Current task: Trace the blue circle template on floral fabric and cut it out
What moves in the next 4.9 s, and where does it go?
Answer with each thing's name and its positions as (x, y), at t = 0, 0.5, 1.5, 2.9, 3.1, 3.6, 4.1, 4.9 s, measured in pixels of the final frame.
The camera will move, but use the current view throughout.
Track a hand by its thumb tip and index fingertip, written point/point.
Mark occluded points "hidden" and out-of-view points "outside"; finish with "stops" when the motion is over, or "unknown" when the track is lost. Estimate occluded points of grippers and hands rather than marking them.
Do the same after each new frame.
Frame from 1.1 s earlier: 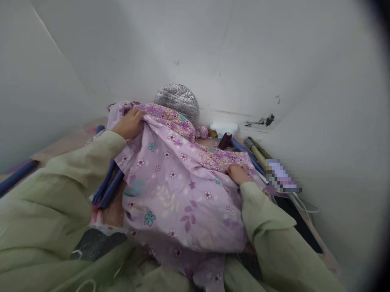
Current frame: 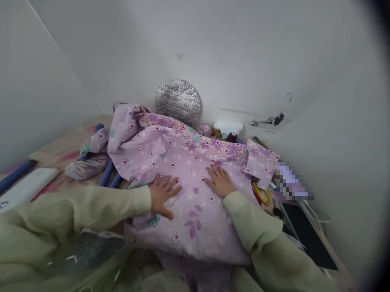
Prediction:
purple floral fabric: (183, 174) (182, 167) (178, 159) (178, 159) (178, 159) (178, 159) (168, 148) (191, 142)
blue circle template with silver back: (179, 102) (179, 102) (182, 101) (201, 195) (201, 199) (212, 192) (216, 192) (187, 189)
left hand: (175, 218)/(183, 188) (188, 141)/(189, 138) (188, 91)/(195, 87) (171, 212)/(182, 211) (177, 216)/(186, 207) (191, 169)/(194, 161) (207, 142)/(204, 138) (202, 124)/(200, 118)
right hand: (205, 180)/(206, 169) (210, 178)/(210, 169) (213, 176)/(210, 168) (226, 179)/(225, 172) (227, 185)/(226, 177) (238, 177)/(240, 175) (251, 185)/(253, 183) (228, 181)/(229, 184)

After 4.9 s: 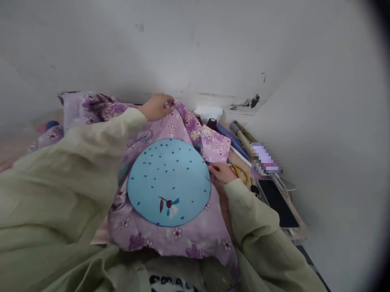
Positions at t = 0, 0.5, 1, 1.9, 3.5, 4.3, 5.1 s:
purple floral fabric: (161, 132) (152, 137) (158, 143) (155, 148) stops
blue circle template with silver back: (169, 182) (172, 184) (184, 188) (186, 190) (189, 190) (187, 194) (184, 196)
left hand: (174, 111)/(173, 104) (174, 216)/(185, 194) (174, 220)/(188, 202) (126, 132)/(122, 113) (198, 201)/(204, 181) (144, 198)/(151, 184) (161, 176)/(164, 169)
right hand: (209, 168)/(211, 170) (209, 163)/(212, 162) (234, 150)/(234, 148) (189, 176)/(194, 161) (195, 253)/(187, 216) (164, 204)/(160, 187) (163, 192)/(162, 178)

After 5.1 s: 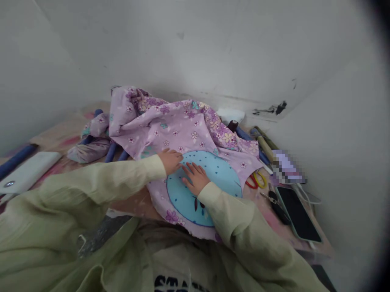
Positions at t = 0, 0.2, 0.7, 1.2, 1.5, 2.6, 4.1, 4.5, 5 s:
white marker pen: (267, 169) (267, 169) (267, 169) (267, 169) (267, 169) (265, 168) (356, 235) (281, 211) (280, 187)
white marker cap: hidden hidden hidden hidden hidden hidden (209, 208) (231, 200) (261, 178)
left hand: (183, 165)/(185, 161) (198, 166)/(199, 157) (192, 169)/(192, 155) (193, 170)/(193, 156) (193, 170)/(193, 156) (209, 170)/(211, 159) (223, 216)/(200, 211) (235, 206)/(231, 205) (228, 184)/(224, 174)
right hand: (182, 180)/(182, 168) (195, 174)/(194, 169) (207, 171)/(207, 163) (209, 163)/(209, 155) (204, 165)/(206, 156) (263, 169)/(266, 168) (323, 218)/(303, 231) (260, 200)/(257, 192) (263, 181)/(265, 180)

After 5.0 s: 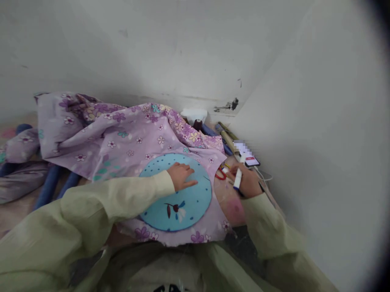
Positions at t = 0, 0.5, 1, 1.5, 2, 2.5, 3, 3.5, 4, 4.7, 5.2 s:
white marker pen: (239, 175) (241, 159) (184, 135) (173, 139) (173, 138) (168, 140) (162, 140) (221, 144) (238, 168) (218, 165) (196, 162)
white marker cap: (226, 170) (233, 167) (232, 167) (232, 167) (232, 167) (232, 167) (232, 167) (232, 167) (232, 167) (207, 160) (188, 165)
left hand: (197, 183)/(194, 174) (184, 176)/(182, 162) (184, 175)/(179, 160) (183, 175)/(179, 160) (184, 174)/(178, 160) (184, 175)/(177, 160) (184, 175)/(177, 161) (183, 175)/(177, 160) (183, 174)/(177, 160) (178, 171)/(176, 162) (178, 172)/(176, 163)
right hand: (227, 173)/(229, 172) (234, 158)/(233, 158) (177, 135)/(180, 137) (171, 142)/(173, 144) (171, 142)/(173, 144) (165, 141)/(166, 145) (160, 145)/(161, 145) (219, 142)/(217, 138) (237, 168)/(237, 167) (210, 166)/(217, 159) (192, 168)/(192, 164)

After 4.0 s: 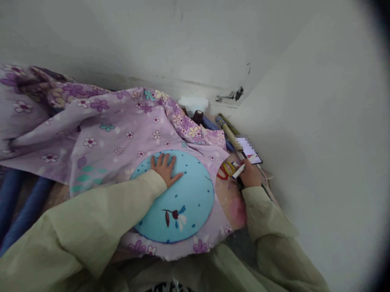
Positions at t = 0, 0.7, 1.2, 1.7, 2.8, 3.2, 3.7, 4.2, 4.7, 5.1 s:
white marker pen: (242, 168) (232, 172) (203, 165) (249, 165) (170, 131) (158, 138) (156, 138) (156, 139) (158, 139) (161, 137)
white marker cap: (235, 165) (214, 164) (190, 167) (239, 165) (238, 168) stops
right hand: (239, 166)/(239, 165) (217, 170)/(225, 162) (194, 170)/(195, 166) (239, 167)/(241, 163) (158, 134)/(163, 142) (148, 143)/(156, 149) (148, 144)/(154, 149) (148, 146)/(153, 150) (149, 147)/(153, 149) (153, 144)/(158, 147)

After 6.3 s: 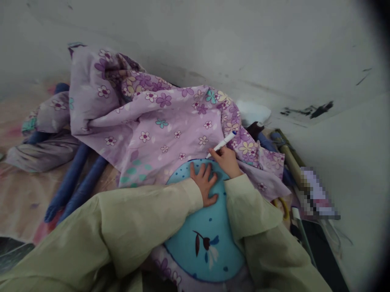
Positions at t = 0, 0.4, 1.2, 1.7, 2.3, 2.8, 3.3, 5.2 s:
white marker pen: (221, 144) (232, 146) (218, 145) (216, 146) (229, 149) (235, 152) (242, 155) (262, 175)
left hand: (217, 196)/(216, 175) (218, 196)/(217, 173) (221, 191)/(217, 169) (222, 191)/(218, 169) (223, 191)/(217, 169) (223, 192)/(225, 171) (224, 192)/(225, 171) (235, 199)/(241, 184)
right hand: (209, 150)/(212, 154) (219, 148)/(220, 151) (209, 151)/(209, 153) (208, 152)/(207, 153) (219, 154)/(218, 154) (225, 156)/(224, 157) (231, 160)/(230, 160) (248, 176)/(250, 183)

